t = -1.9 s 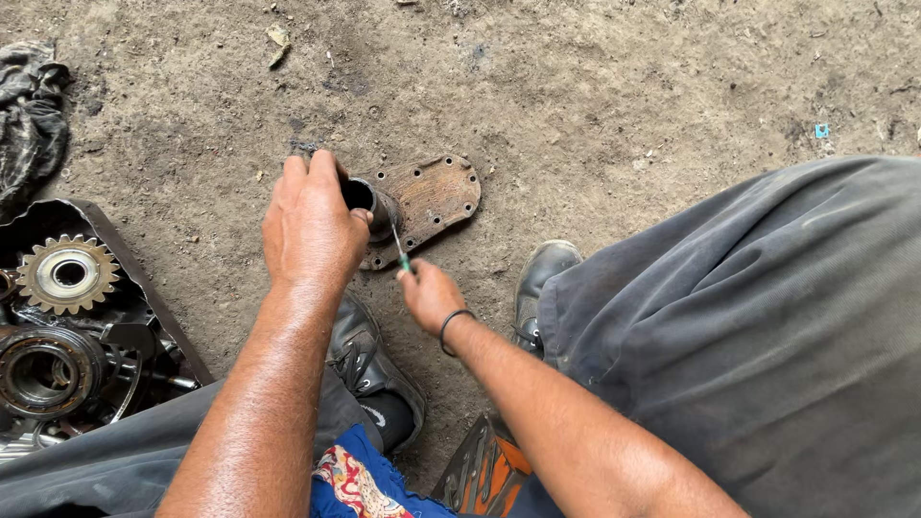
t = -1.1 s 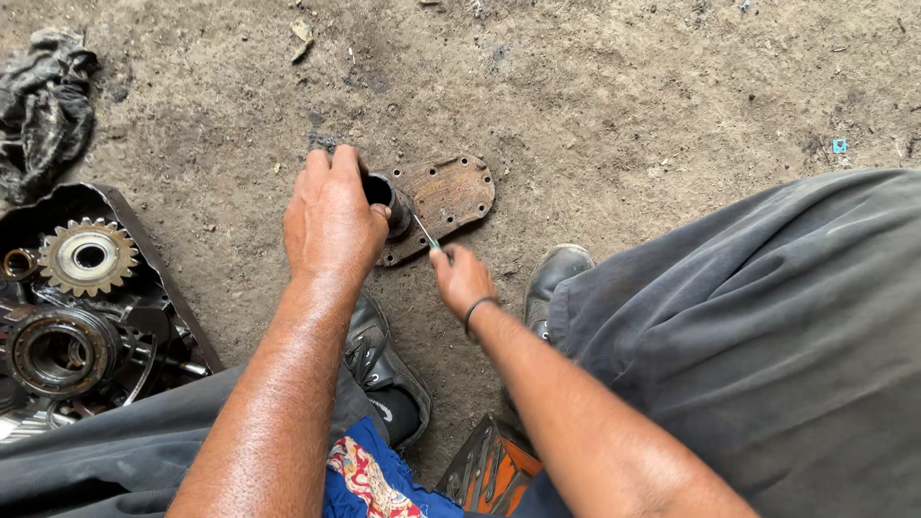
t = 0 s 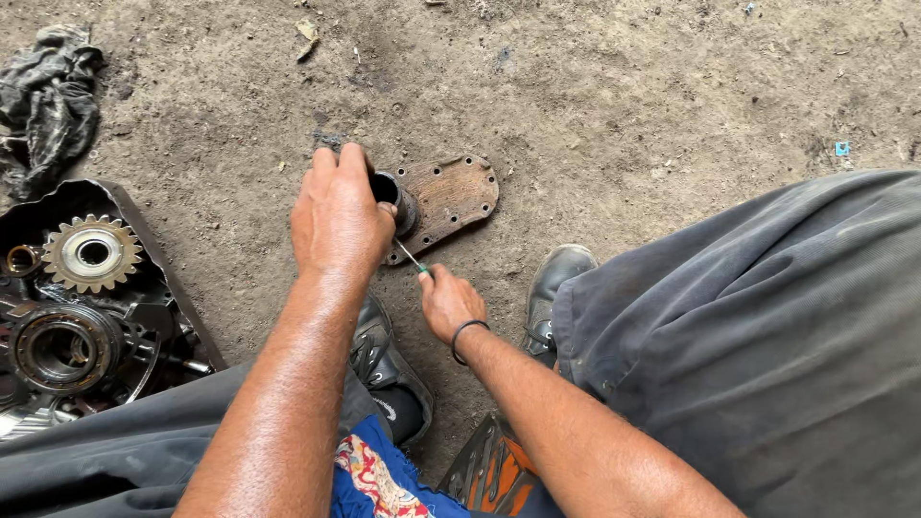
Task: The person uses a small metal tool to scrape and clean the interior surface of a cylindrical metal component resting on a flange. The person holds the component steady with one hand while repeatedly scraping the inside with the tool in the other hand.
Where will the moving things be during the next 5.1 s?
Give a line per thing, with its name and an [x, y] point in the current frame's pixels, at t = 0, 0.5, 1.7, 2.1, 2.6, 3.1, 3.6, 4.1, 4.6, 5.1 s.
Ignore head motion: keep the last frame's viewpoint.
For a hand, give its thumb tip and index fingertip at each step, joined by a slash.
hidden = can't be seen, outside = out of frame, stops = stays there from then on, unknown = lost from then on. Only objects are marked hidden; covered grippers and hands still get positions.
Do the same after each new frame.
green-handled screwdriver: [419, 266] [439, 261] [414, 259] [423, 265] [435, 248] [425, 240] [388, 264] [382, 259] [377, 267] [380, 260]
right hand: [420, 273]/[428, 271] [443, 269]/[450, 267] [402, 270]/[416, 276] [420, 276]/[432, 281] [432, 262]/[442, 263] [421, 253]/[432, 250] [372, 275]/[375, 274] [364, 265]/[359, 281] stops

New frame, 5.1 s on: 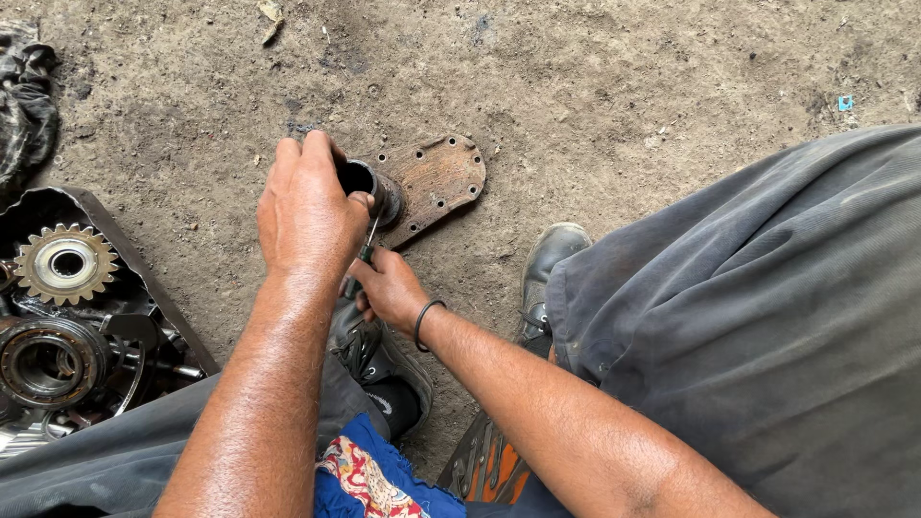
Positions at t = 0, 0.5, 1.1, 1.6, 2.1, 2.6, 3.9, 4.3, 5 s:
green-handled screwdriver: [366, 252] [365, 247] [385, 258] [419, 242] [431, 238] [430, 235] [402, 259] stops
right hand: [345, 261]/[349, 275] [347, 253]/[340, 267] [379, 273]/[399, 280] [412, 251]/[429, 257] [414, 245]/[427, 259] [415, 248]/[427, 256] [397, 272]/[410, 267] stops

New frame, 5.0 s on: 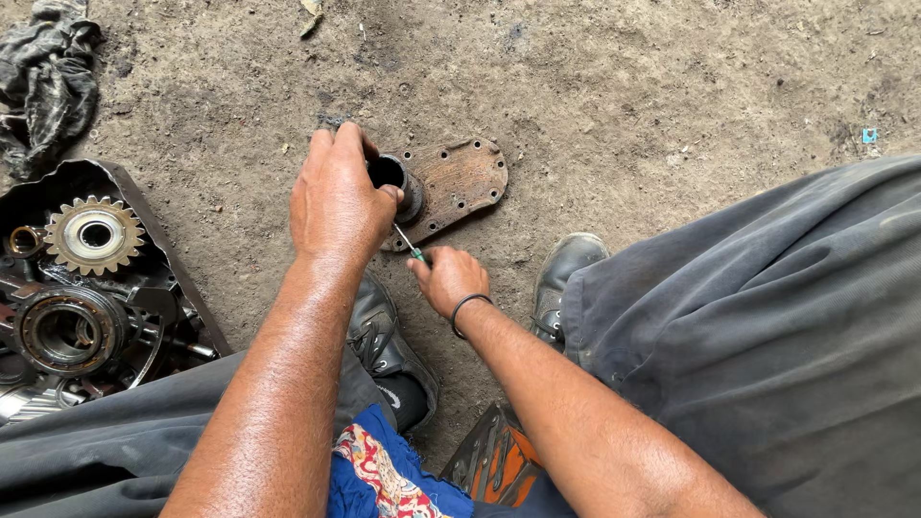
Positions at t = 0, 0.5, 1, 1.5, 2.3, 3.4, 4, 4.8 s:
green-handled screwdriver: [414, 250] [422, 252] [427, 240] [433, 237] [435, 231] [432, 231] [435, 226] [433, 255]
left hand: [398, 194]/[369, 155] [402, 187]/[367, 155] [392, 163]/[373, 158] [388, 158]/[374, 150] [383, 160]/[372, 154] [386, 168]/[371, 156] [392, 171]/[370, 157] [405, 193]/[364, 158]
right hand: [410, 262]/[425, 264] [420, 257]/[435, 258] [420, 250]/[441, 251] [428, 248]/[446, 246] [430, 240]/[444, 234] [420, 237]/[429, 256] [431, 233]/[444, 233] [426, 269]/[440, 267]

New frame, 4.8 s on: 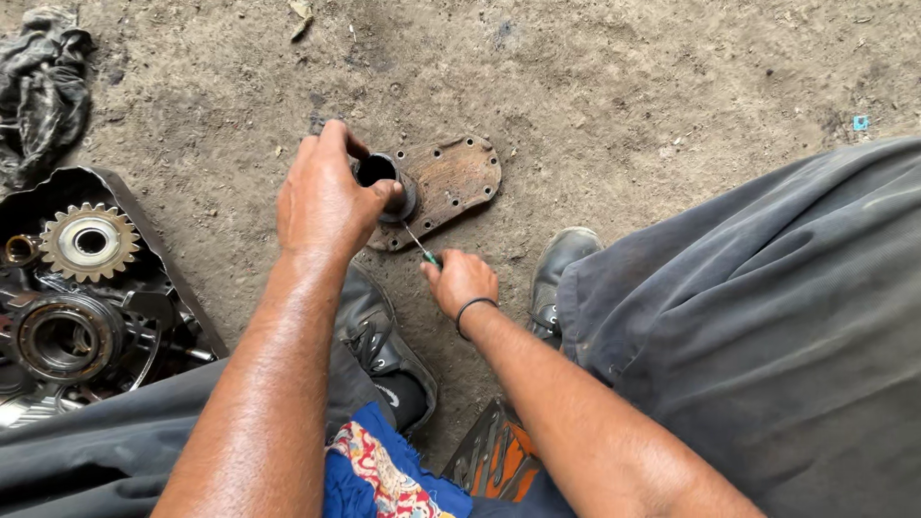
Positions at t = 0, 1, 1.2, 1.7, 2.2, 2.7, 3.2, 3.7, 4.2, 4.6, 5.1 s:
green-handled screwdriver: [427, 256] [428, 248] [429, 244] [430, 232] [437, 222] [438, 214] [439, 222] [447, 230] [443, 226] [479, 198] [498, 198]
right hand: [420, 269]/[434, 268] [423, 258]/[432, 255] [428, 254]/[432, 260] [430, 243]/[434, 249] [440, 234]/[445, 235] [440, 222]/[448, 231] [442, 233]/[450, 239] [442, 235]/[452, 228] [444, 235]/[451, 234] [477, 201]/[487, 201] [482, 203]/[495, 206]

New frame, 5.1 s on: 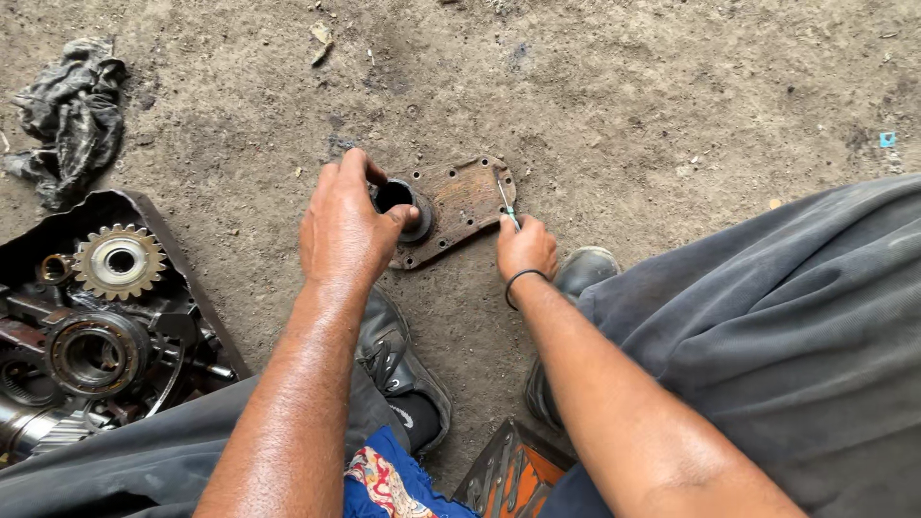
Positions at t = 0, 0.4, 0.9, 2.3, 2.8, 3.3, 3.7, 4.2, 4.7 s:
green-handled screwdriver: [511, 211] [521, 221] [501, 211] [492, 202] [474, 213] [480, 209] [497, 221] [468, 238] [471, 237]
right hand: [496, 218]/[508, 220] [509, 225]/[522, 233] [494, 218]/[502, 219] [489, 206]/[502, 208] [468, 219]/[481, 210] [480, 216]/[491, 212] [487, 224]/[502, 222] [465, 248]/[477, 241] [472, 247]/[486, 237]

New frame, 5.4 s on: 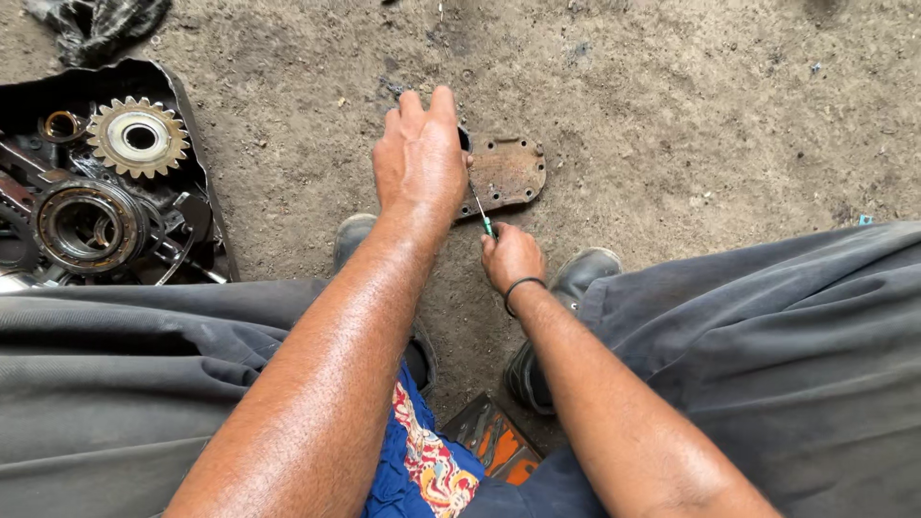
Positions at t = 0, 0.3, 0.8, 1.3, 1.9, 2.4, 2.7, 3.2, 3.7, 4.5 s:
green-handled screwdriver: [486, 223] [505, 234] [470, 255] [468, 256] [477, 230] [471, 222] [472, 207] [480, 213] [477, 224] [485, 212]
rusty flange plate with metal cylinder: [479, 176] [482, 176] [482, 177] [483, 177] [485, 175] [494, 174] [496, 175] stops
left hand: [464, 156]/[442, 114] [469, 161]/[441, 113] [468, 160]/[440, 117] [469, 163]/[440, 113] [474, 163]/[441, 116] [478, 166]/[444, 123] stops
right hand: [488, 238]/[495, 230] [495, 244]/[504, 244] [470, 269]/[476, 269] [468, 267]/[476, 269] [475, 240]/[482, 239] [469, 232]/[470, 234] [468, 216]/[469, 218] [471, 223]/[469, 217] [473, 238]/[477, 232] [483, 221]/[486, 221]

